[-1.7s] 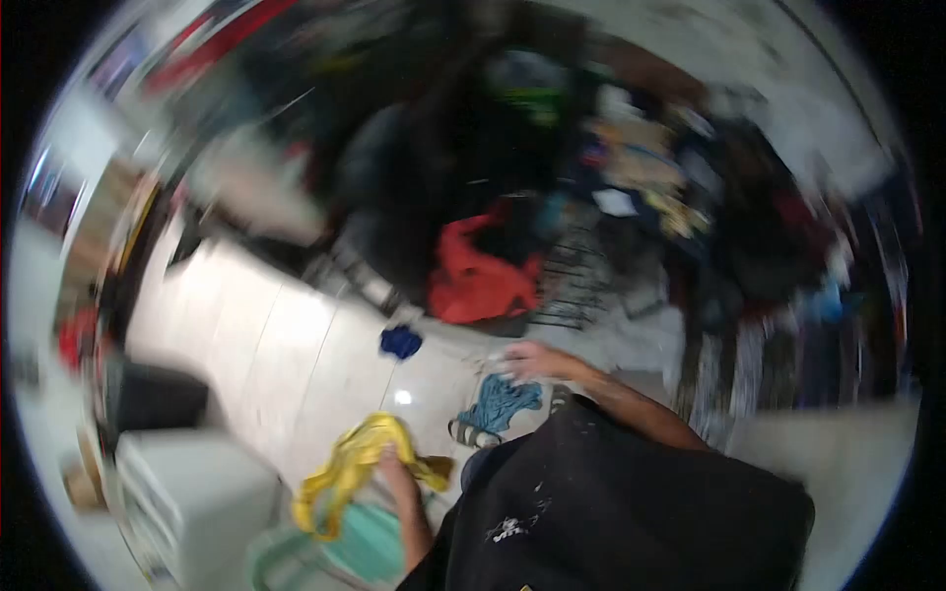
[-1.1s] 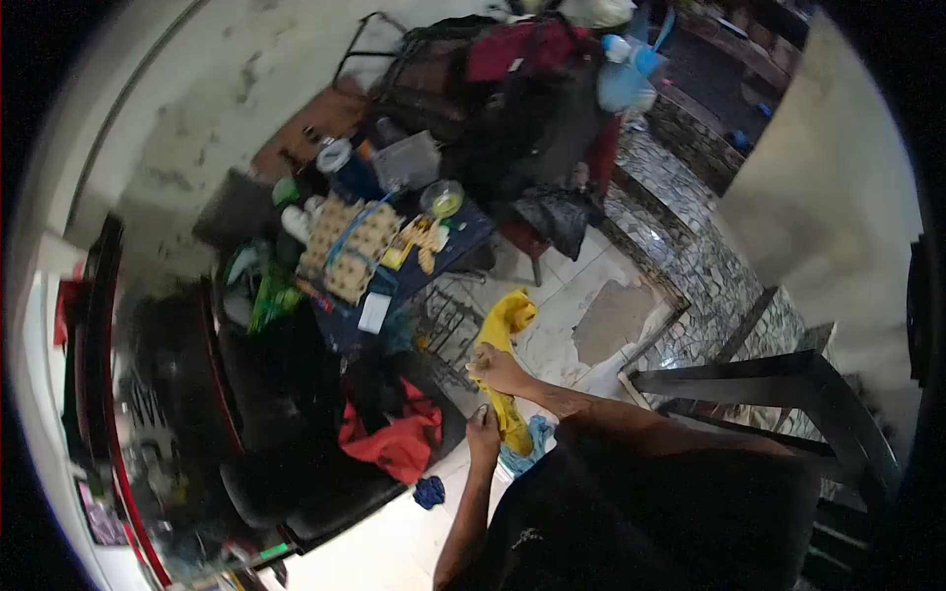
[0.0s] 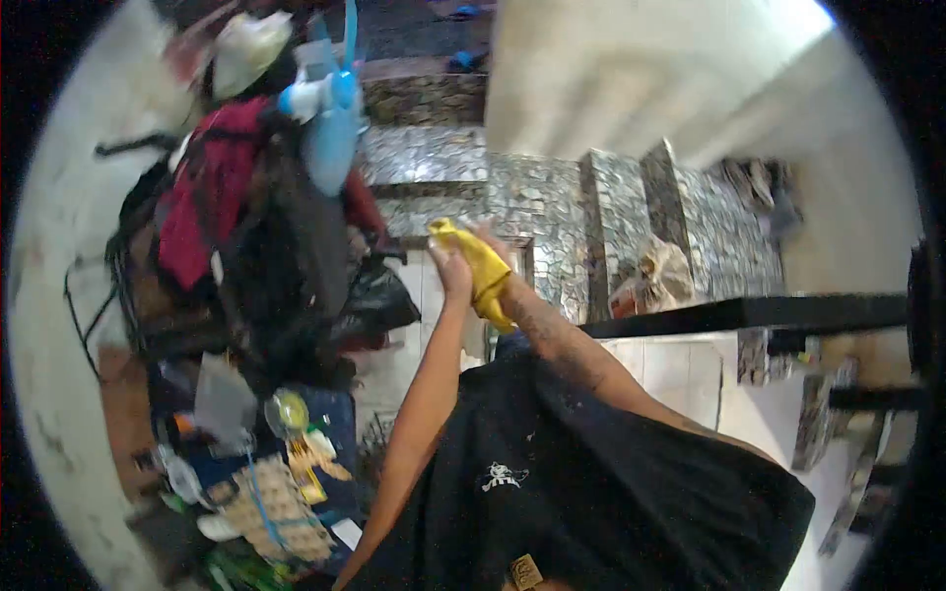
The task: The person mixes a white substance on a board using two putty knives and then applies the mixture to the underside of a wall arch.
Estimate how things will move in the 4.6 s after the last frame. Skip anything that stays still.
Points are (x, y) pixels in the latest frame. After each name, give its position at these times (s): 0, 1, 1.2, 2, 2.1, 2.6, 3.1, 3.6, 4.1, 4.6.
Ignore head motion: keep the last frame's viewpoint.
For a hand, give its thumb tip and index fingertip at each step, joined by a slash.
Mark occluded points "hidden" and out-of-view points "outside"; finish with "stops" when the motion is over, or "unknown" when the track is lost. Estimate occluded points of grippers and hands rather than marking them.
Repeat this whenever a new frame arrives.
yellow cloth: (479, 269) (574, 134) (598, 141) (673, 130) (699, 143) (774, 189) (812, 198) (856, 237) (884, 298) (891, 385)
left hand: (449, 232)/(454, 227) (581, 129)/(582, 132) (601, 134)/(601, 140) (712, 124)/(703, 120) (737, 139)/(730, 134) (798, 187)/(798, 186) (833, 201)/(832, 200) (873, 228)/(872, 232) (900, 300)/(900, 308) unknown
right hand: (484, 224)/(457, 228) (594, 113)/(599, 130) (617, 110)/(618, 127) (607, 264)/(601, 272) (600, 255)/(589, 259) (737, 247)/(737, 255) (762, 256)/(762, 260) (855, 263)/(851, 269) (871, 300)/(868, 310) (883, 292)/(880, 299)

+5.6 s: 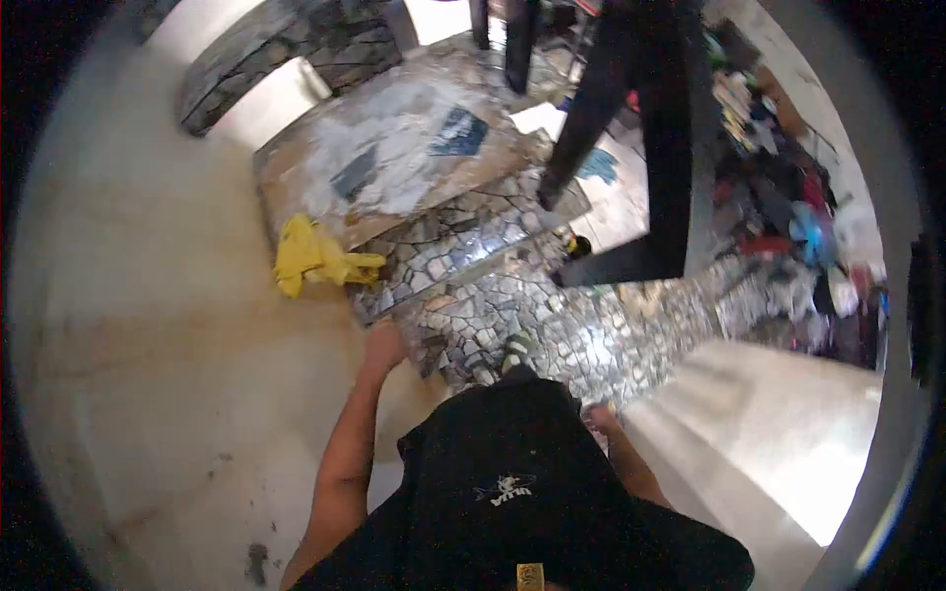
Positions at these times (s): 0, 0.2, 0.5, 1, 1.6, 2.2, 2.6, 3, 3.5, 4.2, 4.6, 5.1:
yellow cloth: (313, 257) (313, 257) (313, 257) (313, 257) (313, 257) (313, 257) (313, 257) (313, 257) (304, 255) (323, 280) (452, 278) (466, 263)
blue steel putty knife: (460, 133) (460, 133) (460, 133) (460, 133) (457, 133) (451, 122) (471, 153) (475, 157) (478, 137) (462, 148) (433, 158) (423, 162)
left hand: (412, 340)/(398, 340) (391, 333)/(381, 327) (350, 234)/(331, 213) (329, 254)/(313, 233) (350, 265)/(334, 222) (452, 232)/(452, 217) (456, 243)/(456, 224) (450, 232)/(453, 211) (316, 230)/(304, 219) (312, 248)/(297, 236) (422, 210)/(427, 209) (420, 184)/(428, 187)
right hand: (582, 415)/(581, 416) (573, 382)/(576, 370) (521, 263)/(532, 258) (483, 164)/(495, 160) (461, 141)/(493, 124) (455, 122)/(457, 112) (493, 165)/(489, 154) (495, 147)/(500, 150) (488, 135)/(490, 134) (475, 171)/(474, 149) (439, 192)/(450, 168) (484, 283)/(491, 250)

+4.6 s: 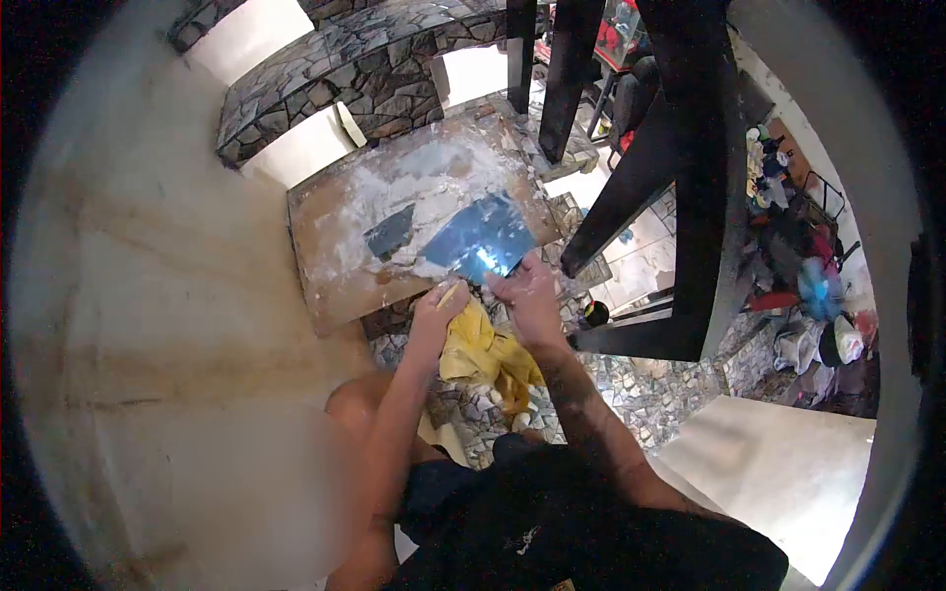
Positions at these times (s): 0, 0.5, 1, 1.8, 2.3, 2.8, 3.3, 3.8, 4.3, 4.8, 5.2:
yellow cloth: (485, 352) (497, 337) (478, 314) (489, 260) (457, 250) (446, 262) (447, 257) (470, 272) (465, 243) (437, 256) (442, 245)
blue steel putty knife: (480, 238) (470, 241) (448, 225) (432, 225) (442, 226) (448, 231) (436, 234) stops
left hand: (469, 293)/(473, 290) (469, 268)/(475, 269) (443, 258)/(449, 259) (435, 253)/(433, 247) (441, 269)/(438, 269) (438, 280)/(433, 279) (438, 275)/(436, 282) (429, 269)/(429, 275) (437, 265)/(435, 268) (437, 275)/(425, 289) (436, 279)/(430, 288)
right hand: (488, 277)/(497, 253) (520, 363)/(530, 334) (535, 316)/(534, 312) (493, 238)/(501, 227) (456, 251)/(459, 246) (449, 273)/(451, 255) (459, 289)/(442, 247) (458, 299)/(445, 254) (475, 286)/(466, 238) (455, 293)/(429, 252) (443, 280)/(430, 237)

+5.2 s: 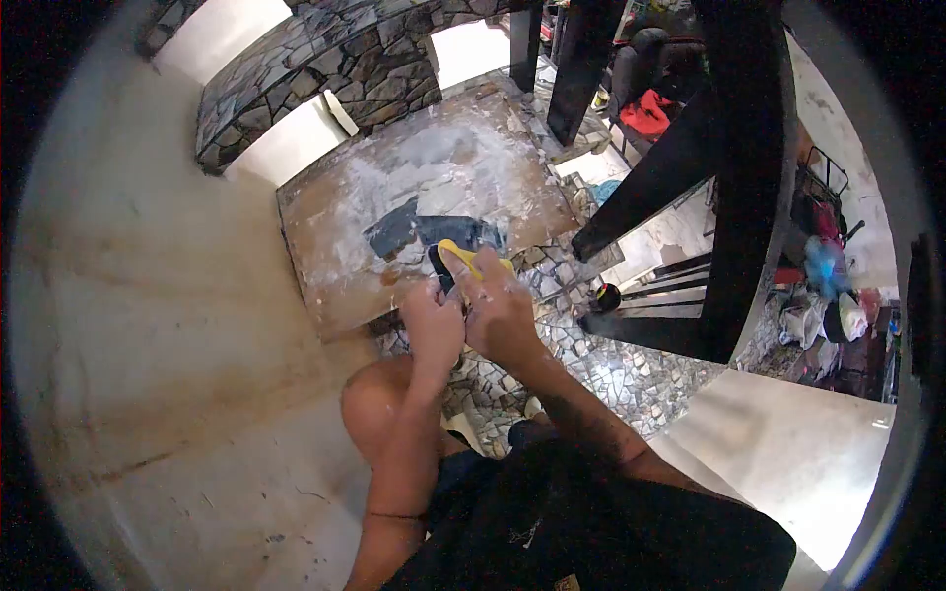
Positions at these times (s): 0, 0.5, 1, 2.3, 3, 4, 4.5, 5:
yellow cloth: (464, 257) (482, 261) (488, 265) (524, 273) (460, 255) (451, 250) (470, 285) (501, 308)
blue steel putty knife: (455, 238) (443, 240) (442, 234) (484, 238) (429, 221) (417, 225) (440, 230) (340, 236)
left hand: (455, 289)/(449, 299) (452, 272)/(452, 292) (447, 270)/(442, 264) (478, 272)/(468, 276) (458, 268)/(459, 269) (434, 275)/(435, 268) (436, 278)/(437, 278) (370, 269)/(367, 263)
right hand: (465, 294)/(450, 248) (484, 293)/(485, 243) (499, 284)/(501, 226) (524, 237)/(529, 244) (465, 273)/(466, 246) (462, 274)/(430, 242) (470, 290)/(456, 259) (501, 301)/(511, 287)

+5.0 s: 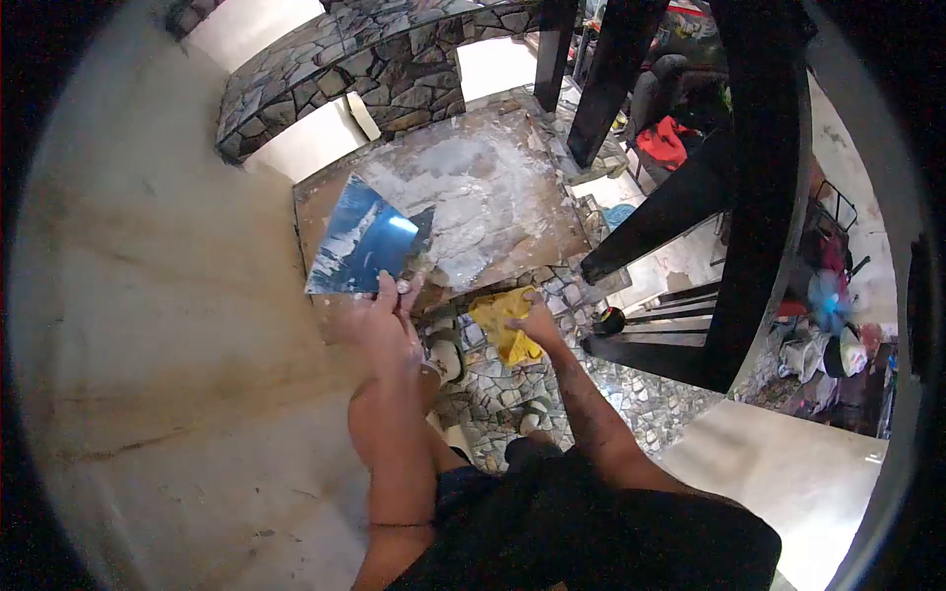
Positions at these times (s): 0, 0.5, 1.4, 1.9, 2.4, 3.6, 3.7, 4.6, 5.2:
blue steel putty knife: (359, 239) (502, 231) (496, 245) (496, 232) (462, 219) (448, 198) (459, 206) (440, 249) (449, 248)
blue steel putty knife: (421, 226) (421, 226) (401, 227) (350, 202) stops
left hand: (387, 275)/(383, 269) (505, 282)/(503, 289) (381, 245)/(378, 230) (338, 215)/(332, 217) (330, 214)/(327, 214) stops
right hand: (509, 317)/(519, 304) (523, 250)/(524, 239) (513, 258)/(503, 246) (508, 256)/(505, 247) (471, 219)/(464, 209) (472, 197)/(459, 190) (483, 208)/(461, 200) (444, 260)/(438, 251) (453, 268)/(446, 263)

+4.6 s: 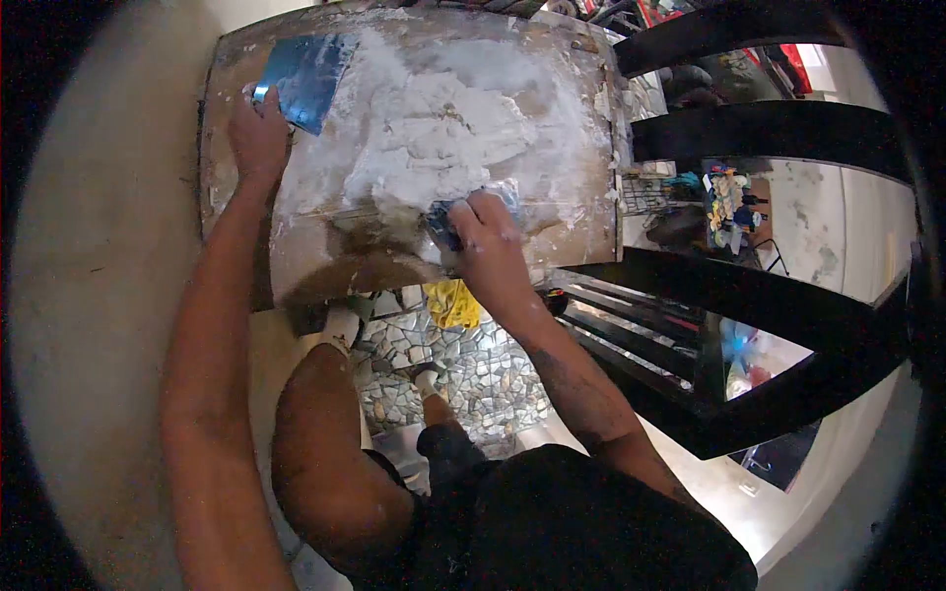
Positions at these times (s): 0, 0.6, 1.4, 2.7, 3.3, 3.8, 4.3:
blue steel putty knife: (461, 216) (463, 211) (460, 111) (499, 146) (494, 154) (474, 162) (484, 147)
right hand: (460, 235)/(459, 219) (459, 243)/(456, 236) (474, 101)/(463, 72) (538, 156)/(512, 142) (529, 165)/(498, 141) (509, 159)/(489, 144) (514, 144)/(488, 133)

